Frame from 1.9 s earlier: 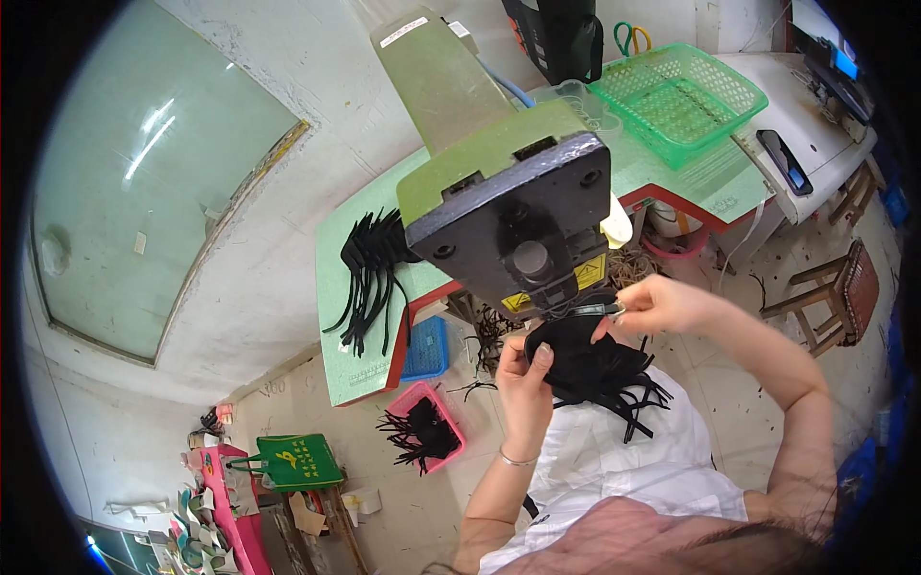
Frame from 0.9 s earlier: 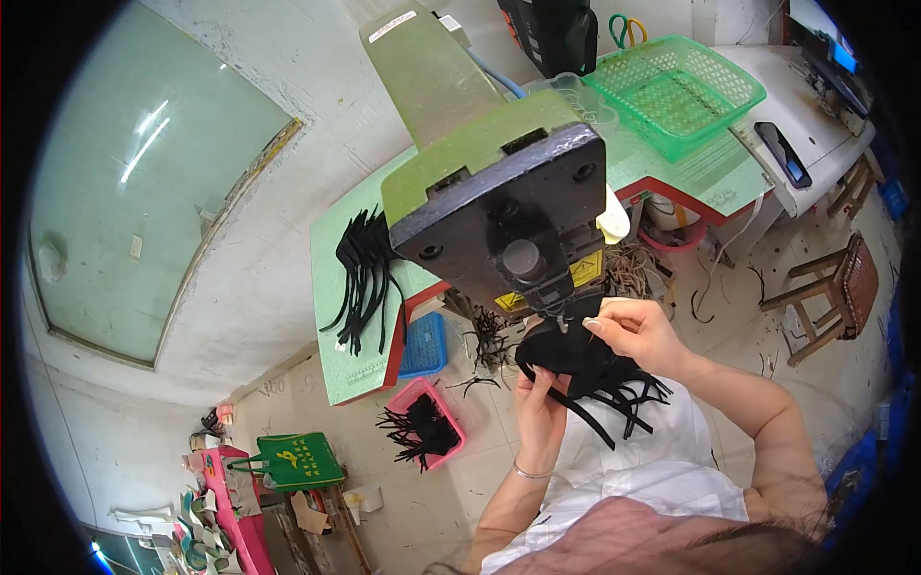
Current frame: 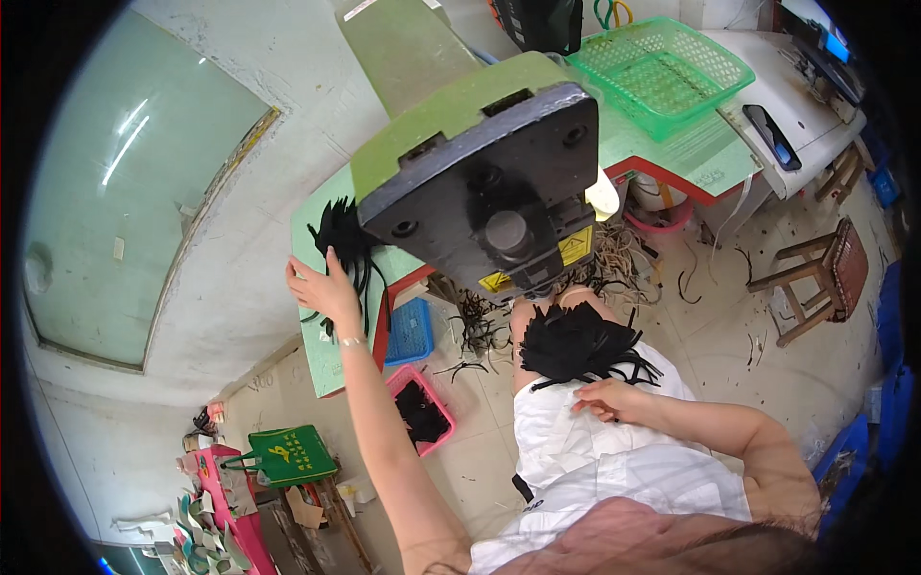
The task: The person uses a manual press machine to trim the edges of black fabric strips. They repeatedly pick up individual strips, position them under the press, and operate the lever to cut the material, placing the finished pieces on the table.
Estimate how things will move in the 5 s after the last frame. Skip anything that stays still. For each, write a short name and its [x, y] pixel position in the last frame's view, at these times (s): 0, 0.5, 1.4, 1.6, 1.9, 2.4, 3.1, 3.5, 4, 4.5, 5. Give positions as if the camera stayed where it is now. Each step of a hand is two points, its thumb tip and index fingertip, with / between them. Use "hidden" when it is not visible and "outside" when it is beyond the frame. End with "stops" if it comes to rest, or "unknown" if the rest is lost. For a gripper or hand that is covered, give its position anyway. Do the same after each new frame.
black fabric piece with strap: hidden [569, 365] [594, 304] [591, 305] [563, 322] [531, 315] [558, 322] [557, 328] [380, 299] [335, 234] [335, 234]
left hand: [335, 256]/[303, 261] [570, 384]/[554, 360] [560, 305]/[569, 312] [556, 308]/[567, 317] [535, 323]/[540, 322] [535, 310]/[524, 296] [531, 331]/[523, 323] [535, 359]/[528, 346] [392, 320]/[403, 318] [423, 272]/[400, 256] [573, 363]/[553, 341]
right hand: [580, 393]/[579, 400] [578, 392]/[576, 394] [631, 313]/[635, 314] [629, 312]/[638, 316] [594, 300]/[621, 292] [577, 294]/[595, 290] [592, 271]/[585, 274] [580, 297]/[606, 315] [566, 326]/[559, 326] [592, 400]/[583, 403] [597, 373]/[585, 377]

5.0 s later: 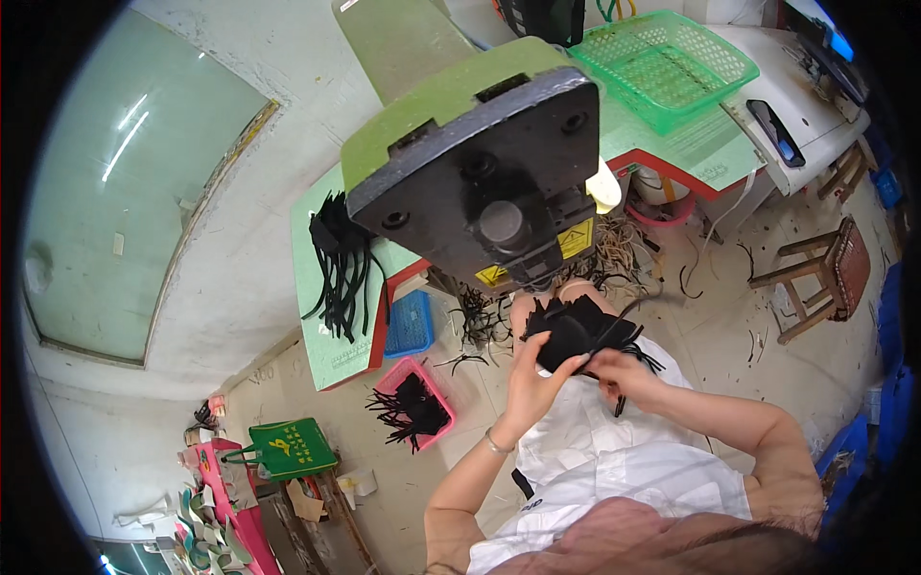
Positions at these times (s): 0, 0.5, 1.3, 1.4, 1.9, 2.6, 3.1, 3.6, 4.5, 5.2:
black fabric piece with strap: [567, 342] [596, 298] [526, 313] [523, 309] [551, 308] [555, 325] [459, 325] hidden hidden hidden
stack of black fabric pieces: [590, 325] [590, 325] [590, 325] [590, 325] [590, 325] [590, 325] [590, 325] [590, 325] [649, 363] [606, 384]
left hand: [573, 357]/[553, 335] [574, 300]/[577, 313] [533, 310]/[525, 295] [528, 307]/[520, 294] [530, 321]/[520, 301] [528, 345]/[527, 337] [441, 348]/[449, 360] [363, 234]/[328, 235] [591, 334]/[592, 306] [569, 352]/[547, 351]
right hand: [597, 367]/[585, 371] [633, 302]/[625, 295] [566, 294]/[562, 267] [573, 283]/[564, 261] [568, 293]/[589, 276] [584, 298]/[596, 321] [550, 310]/[546, 315] [588, 393]/[578, 398] [557, 360]/[554, 367] [611, 370]/[618, 360]

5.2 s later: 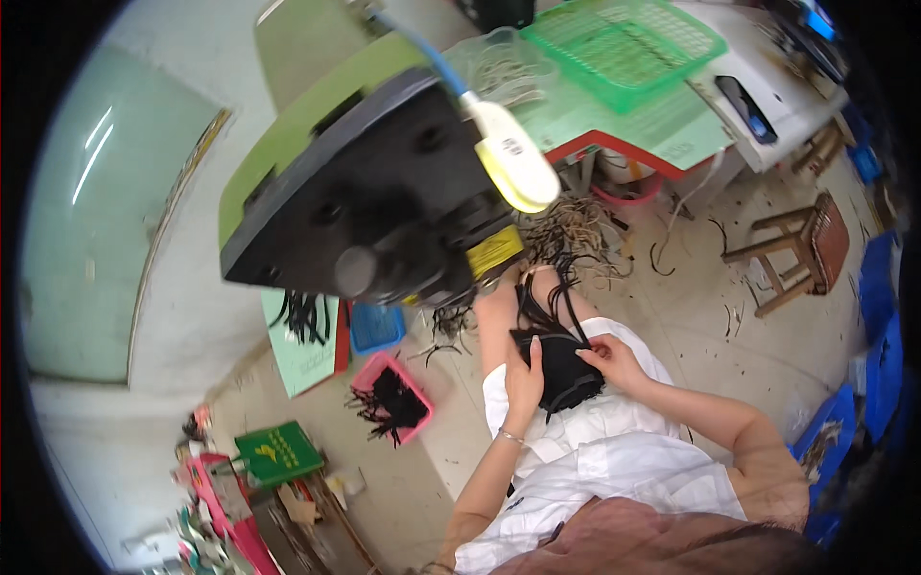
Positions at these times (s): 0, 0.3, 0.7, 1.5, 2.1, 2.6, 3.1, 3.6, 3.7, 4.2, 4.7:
black fabric piece with strap: [561, 362] [556, 356] [548, 365] [538, 295] [483, 320] [467, 319] [495, 307] [489, 328] [480, 335] [283, 239] [273, 235]
stack of black fabric pieces: [567, 377] [557, 375] [530, 390] [530, 390] [530, 390] [530, 390] [530, 390] [530, 390] [530, 390] [549, 374] [541, 381]
left hand: [535, 340]/[513, 339] [557, 371]/[528, 354] [551, 371]/[551, 365] [505, 294]/[522, 304] [485, 306]/[485, 298] [475, 307]/[472, 300] [489, 319]/[482, 312] [502, 351]/[497, 334] [506, 358]/[500, 343] [261, 232]/[247, 240] [523, 357]/[522, 366]
right hand: [580, 355]/[587, 344] [587, 365]/[595, 345] [581, 362]/[582, 370] [584, 284]/[573, 270] [518, 287]/[511, 262] [520, 287]/[527, 279] [551, 255]/[549, 263] [514, 298]/[530, 309] [502, 312]/[515, 317] [569, 357]/[587, 344] [572, 364]/[585, 349]

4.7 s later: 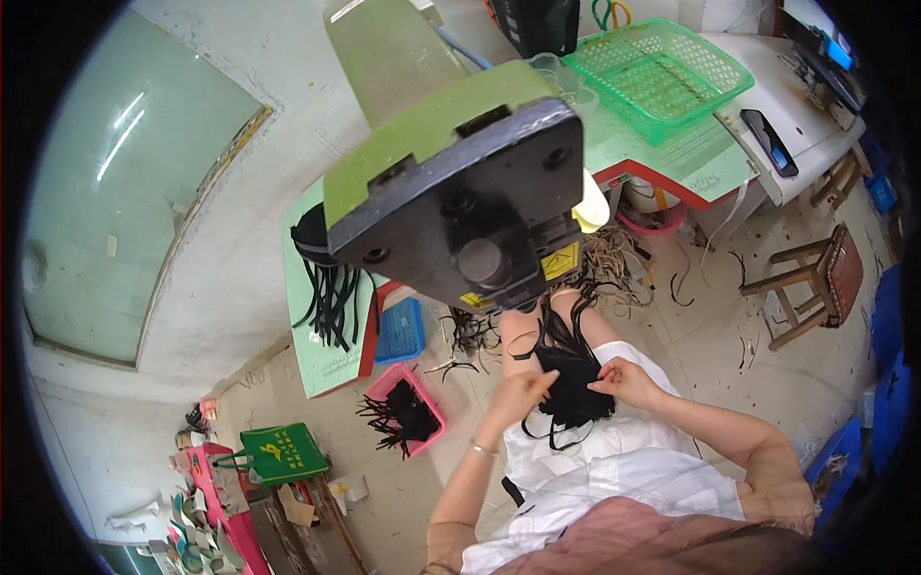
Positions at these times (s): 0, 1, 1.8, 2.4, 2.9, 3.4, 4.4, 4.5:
black fabric piece with strap: [571, 378] [586, 352] [563, 312] [517, 321] [539, 317] [538, 330] [320, 231] [320, 231]
left hand: [546, 377]/[544, 385] [581, 347]/[573, 343] [527, 327]/[540, 330] [511, 318]/[509, 316] [524, 330]/[519, 318] [525, 350]/[524, 340] [314, 236]/[291, 243] [401, 282]/[395, 280]
right hand: [592, 387]/[605, 373] [614, 354]/[615, 367] [598, 306]/[585, 286] [563, 288]/[570, 283] [557, 291]/[572, 287] [567, 303]/[592, 322] [595, 376]/[607, 380] [595, 376]/[606, 375]

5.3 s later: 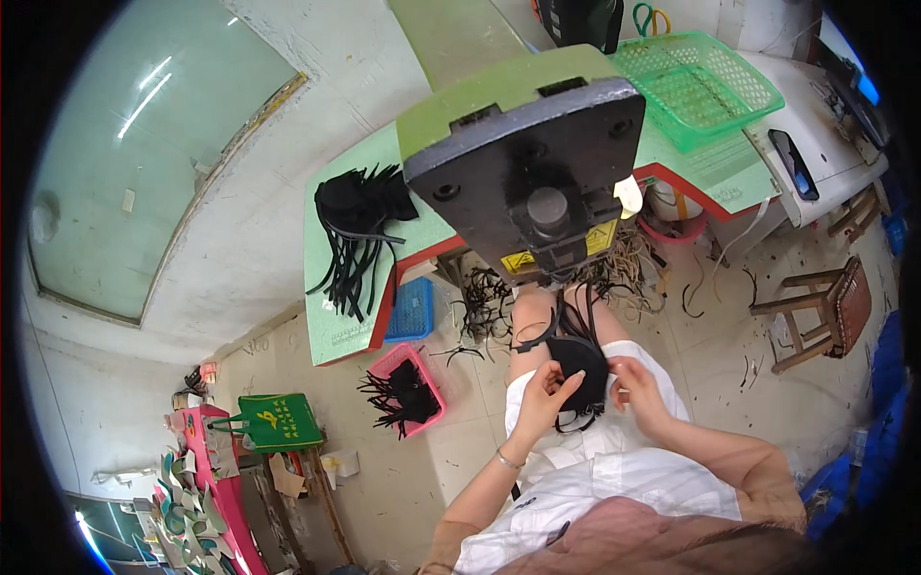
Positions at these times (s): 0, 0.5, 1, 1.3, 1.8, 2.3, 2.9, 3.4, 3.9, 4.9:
black fabric piece with strap: [578, 367] [577, 362] [575, 361] [574, 367] [582, 375] [615, 297] [586, 300] [539, 302] [562, 304] [493, 320]
left hand: [579, 377]/[571, 373] [571, 373]/[555, 357] [586, 381]/[553, 358] [589, 389]/[563, 364] [591, 375]/[585, 368] [590, 294]/[594, 310] [551, 302]/[559, 318] [538, 295]/[536, 289] [542, 313]/[536, 295] [492, 345]/[495, 339]
right hand: [612, 370]/[601, 370] [599, 376]/[600, 371] [597, 380]/[601, 360] [593, 397]/[602, 368] [623, 363]/[607, 376] [647, 312]/[638, 306] [620, 297]/[610, 283] [586, 273]/[601, 273] [577, 280]/[603, 280] [557, 316]/[558, 321]

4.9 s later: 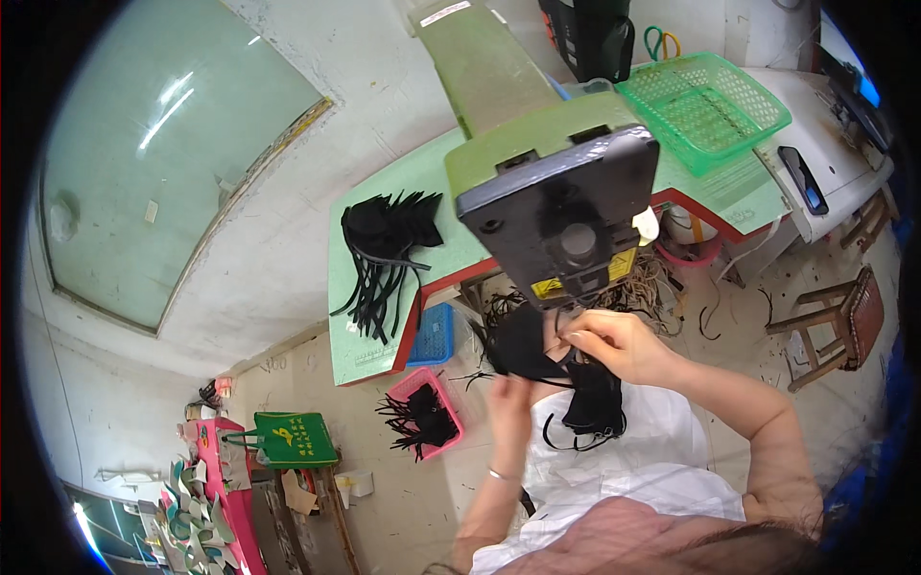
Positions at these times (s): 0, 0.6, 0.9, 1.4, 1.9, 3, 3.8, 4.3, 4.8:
black fabric piece with strap: [518, 342] [377, 217] [377, 217] [377, 217] [377, 217] [377, 217] [377, 217] hidden hidden
black fabric piece with strap: hidden [596, 386] [597, 382] [624, 323] [614, 321] [589, 327] [574, 344] [374, 276] [379, 265]
stack of black fabric pieces: [594, 402] [594, 402] [594, 402] [594, 402] [594, 402] [594, 402] [594, 402] [611, 410] [597, 400]
left hand: [515, 367]/[518, 361] [466, 290]/[452, 281] [593, 389]/[579, 379] [616, 325]/[612, 330] [581, 323]/[589, 342] [563, 339]/[557, 321] [566, 375]/[567, 364] [411, 276]/[410, 268] [445, 278]/[432, 270]
right hand: [580, 339]/[581, 344] [610, 400]/[623, 405] [614, 396]/[618, 402] [649, 342]/[642, 337] [646, 323]/[636, 305] [600, 313]/[614, 297] [600, 319]/[611, 329] [596, 374]/[600, 368] [597, 399]/[615, 371]

